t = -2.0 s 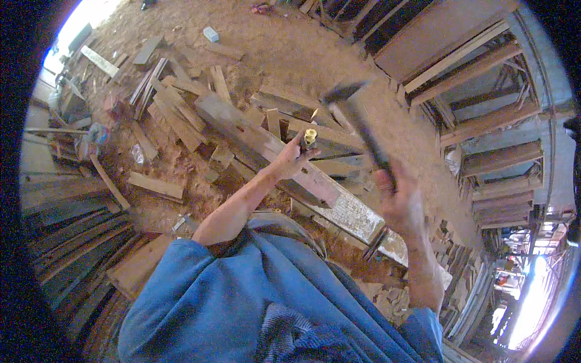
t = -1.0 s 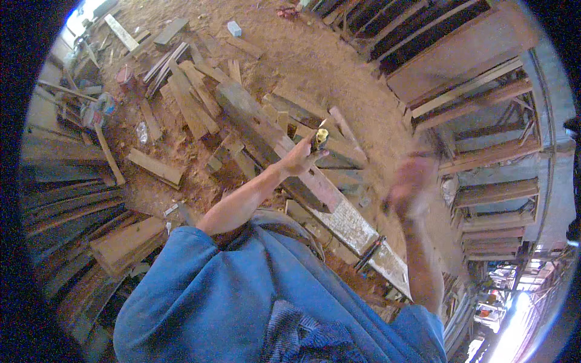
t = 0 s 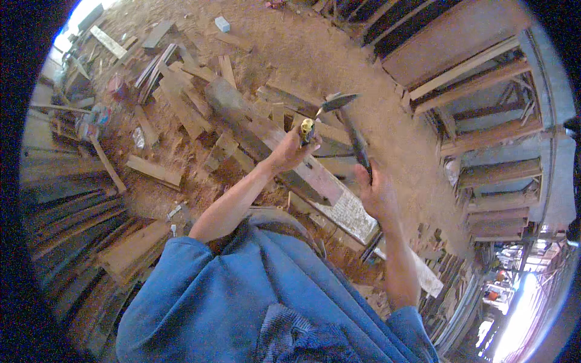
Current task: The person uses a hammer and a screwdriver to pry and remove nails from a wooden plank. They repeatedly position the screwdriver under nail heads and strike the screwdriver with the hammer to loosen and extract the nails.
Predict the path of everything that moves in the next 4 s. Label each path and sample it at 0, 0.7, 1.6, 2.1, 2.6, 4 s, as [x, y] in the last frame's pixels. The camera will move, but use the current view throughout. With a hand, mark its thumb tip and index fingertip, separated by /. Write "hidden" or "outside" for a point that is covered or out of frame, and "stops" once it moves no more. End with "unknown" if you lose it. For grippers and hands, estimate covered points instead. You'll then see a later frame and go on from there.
hammer with dark handle: [357, 141] [343, 183] [345, 187] [354, 237] [364, 250] [397, 278]
yellow and black screwdriver: [306, 134] [284, 136] [313, 135] [341, 192] [340, 192] [339, 182]
left hand: [318, 141]/[313, 131] [282, 109]/[280, 112] [325, 133]/[319, 125] [351, 212]/[361, 195] [349, 208]/[355, 191] [351, 189]/[352, 184]
right hand: [355, 170]/[362, 169] [328, 181]/[330, 189] [333, 182]/[332, 190] [346, 235]/[345, 234] [355, 250]/[353, 252] [400, 262]/[395, 256]

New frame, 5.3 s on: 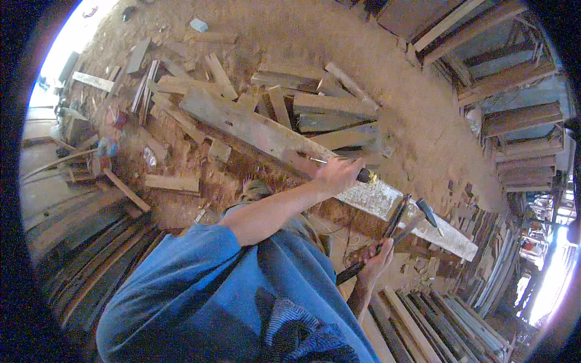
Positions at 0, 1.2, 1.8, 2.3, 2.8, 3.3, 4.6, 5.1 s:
hammer with dark handle: [392, 241] [384, 247] [383, 254] [364, 221] [368, 210] stops
yellow and black screwdriver: [345, 169] [344, 173] [287, 96] [285, 159] [365, 215] [386, 202] [380, 199] [380, 199]
grey and pink wooden plank: [258, 132] [258, 132] [258, 132] [258, 132] [258, 132] [257, 141] [258, 147] [265, 155]
black and orange pincers: [396, 218] [396, 218] [396, 218] [396, 218] [396, 218] [396, 218] [384, 227] [301, 208]
left hand: [355, 174]/[357, 165] [351, 189]/[356, 171] [296, 95]/[282, 83] [296, 164]/[296, 150] [354, 214]/[360, 205] [303, 165]/[303, 145] [259, 155]/[274, 132] [266, 155]/[277, 146]
right hand: [392, 240]/[380, 244] [384, 246]/[375, 248] [379, 251]/[373, 257] [360, 219]/[358, 225] [373, 216]/[370, 211] [378, 213]/[384, 213] [370, 242]/[375, 237] [291, 243]/[290, 222]

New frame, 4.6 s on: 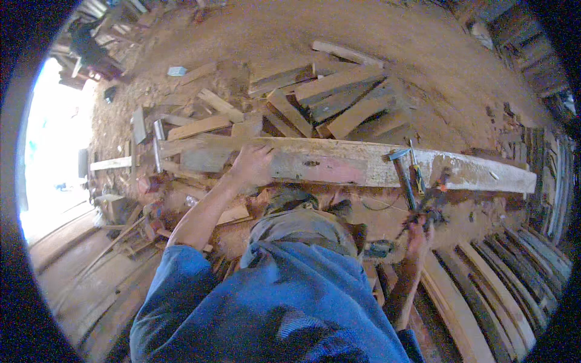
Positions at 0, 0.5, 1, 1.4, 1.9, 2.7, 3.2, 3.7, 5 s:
grey and pink wooden plank: [272, 165] [279, 171] [282, 173] [282, 172] [281, 174] [281, 181] [279, 183] [279, 183] [279, 165]
black and orange pincers: [427, 201] [322, 225] [309, 220] [310, 215] [311, 196] [309, 191] [322, 225] [315, 199] [353, 191]
left hand: [272, 178]/[276, 149] [277, 176]/[283, 163] [278, 185]/[284, 167] [277, 183]/[284, 169] [277, 184]/[284, 171] [278, 189]/[283, 180] [281, 193]/[285, 185] [282, 191]/[285, 184] [283, 171]/[289, 144]
right hand: [417, 221]/[421, 214] [322, 261]/[319, 237] [312, 254]/[306, 228] [315, 245]/[303, 220] [336, 216]/[316, 196] [320, 203]/[307, 197] [323, 235]/[315, 238] [318, 202]/[309, 212] [334, 214]/[347, 195]

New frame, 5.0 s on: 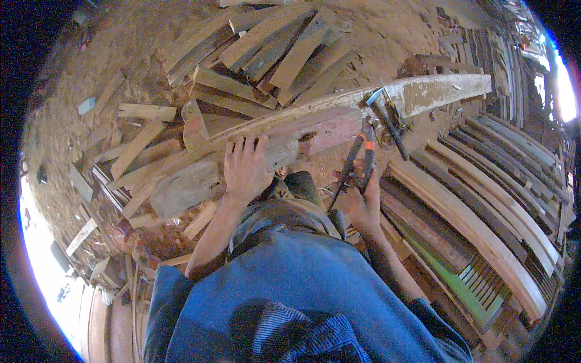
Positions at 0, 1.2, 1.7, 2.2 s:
grey and pink wooden plank: [257, 157] [240, 152] [291, 157] [264, 147]
black and orange pincers: [359, 162] [380, 196] [385, 201] [388, 204]
left hand: [268, 165]/[263, 134] [224, 149]/[208, 142] [314, 165]/[303, 126] [276, 157]/[280, 129]
right hand: [344, 187]/[351, 165] [375, 209]/[374, 198] [379, 209]/[379, 201] [381, 218]/[382, 206]

